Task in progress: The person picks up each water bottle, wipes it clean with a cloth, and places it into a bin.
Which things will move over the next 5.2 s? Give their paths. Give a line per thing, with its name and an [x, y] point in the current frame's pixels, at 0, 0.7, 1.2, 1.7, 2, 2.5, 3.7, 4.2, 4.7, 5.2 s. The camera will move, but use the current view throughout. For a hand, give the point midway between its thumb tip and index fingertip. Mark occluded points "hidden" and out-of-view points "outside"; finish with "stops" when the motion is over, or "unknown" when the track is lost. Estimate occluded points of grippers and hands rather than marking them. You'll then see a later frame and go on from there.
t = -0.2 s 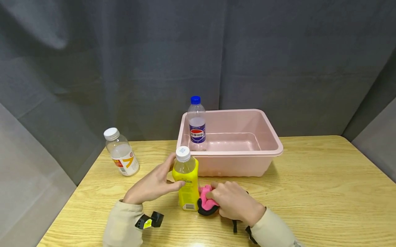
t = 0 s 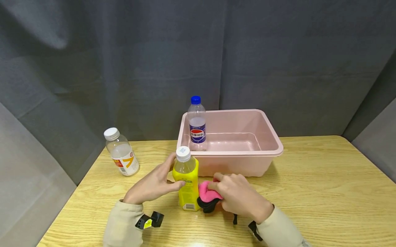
pink cloth with black trim: [210, 196] [212, 170] [219, 163] [223, 155] [208, 166] [210, 171] [211, 190] [213, 168] [213, 173] [211, 206]
left hand: [191, 166] [195, 166] [200, 160] [196, 166] [191, 162] [196, 163] stops
right hand: [222, 191] [223, 166] [229, 160] [233, 152] [220, 166] [221, 176] [221, 185] [224, 166] [222, 172] [218, 198]

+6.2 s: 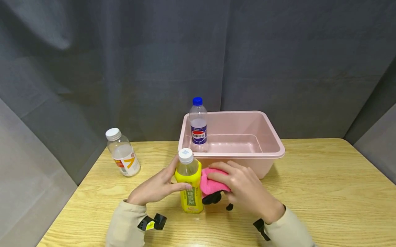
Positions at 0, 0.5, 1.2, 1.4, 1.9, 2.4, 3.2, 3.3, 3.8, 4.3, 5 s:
pink cloth with black trim: [214, 185] [213, 171] [211, 210] [211, 209] [212, 202] [214, 170] [213, 180] [212, 186] [211, 205] [214, 185] [213, 172]
right hand: [221, 178] [224, 169] [219, 204] [220, 204] [219, 195] [223, 169] [220, 180] [219, 184] [222, 199] [220, 180] [221, 172]

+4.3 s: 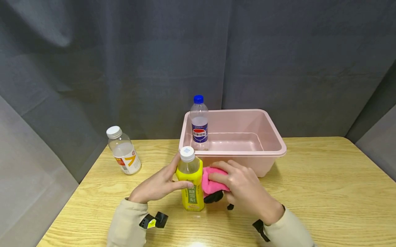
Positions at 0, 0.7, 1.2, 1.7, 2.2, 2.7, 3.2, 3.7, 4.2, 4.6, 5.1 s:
pink cloth with black trim: [215, 183] [214, 171] [213, 206] [213, 198] [215, 170] [215, 170] [215, 171] [222, 166] [224, 163] [224, 158] [210, 167]
right hand: [221, 178] [222, 170] [223, 199] [221, 192] [225, 169] [225, 169] [226, 169] [232, 164] [234, 161] [235, 157] [221, 168]

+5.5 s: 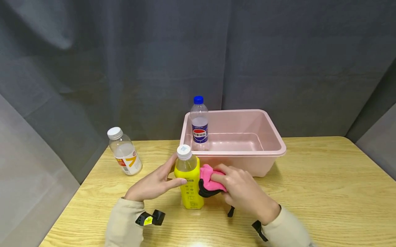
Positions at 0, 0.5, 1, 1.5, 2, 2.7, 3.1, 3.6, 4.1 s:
pink cloth with black trim: [211, 180] [211, 200] [212, 195] [215, 168] [212, 165] [212, 183] [213, 203] [213, 192] [215, 166]
right hand: [223, 183] [226, 198] [223, 190] [223, 166] [220, 165] [220, 181] [221, 197] [220, 187] [225, 164]

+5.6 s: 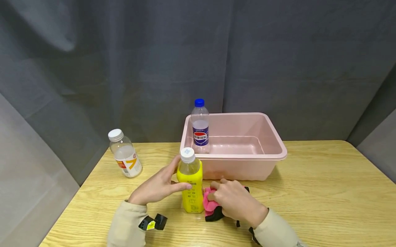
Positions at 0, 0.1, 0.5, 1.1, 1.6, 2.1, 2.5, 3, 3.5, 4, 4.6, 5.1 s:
pink cloth with black trim: [213, 204] [213, 204] [212, 198] [213, 171] [212, 173] [212, 187] [212, 204] [213, 196] [213, 172] [213, 172] [212, 197] [213, 204]
right hand: [224, 198] [224, 198] [223, 193] [222, 169] [220, 172] [220, 185] [223, 198] [221, 190] [222, 169] [222, 171] [221, 194] [223, 199]

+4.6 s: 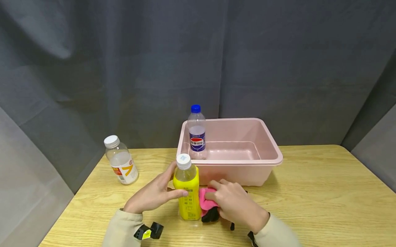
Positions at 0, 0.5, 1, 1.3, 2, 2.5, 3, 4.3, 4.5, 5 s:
pink cloth with black trim: [209, 204] [210, 210] [211, 190] [212, 180] [213, 180] [217, 178] [219, 171] [210, 208] [209, 207] [211, 175]
right hand: [218, 200] [220, 205] [219, 186] [220, 177] [221, 177] [227, 175] [229, 169] [219, 202] [219, 202] [220, 175]

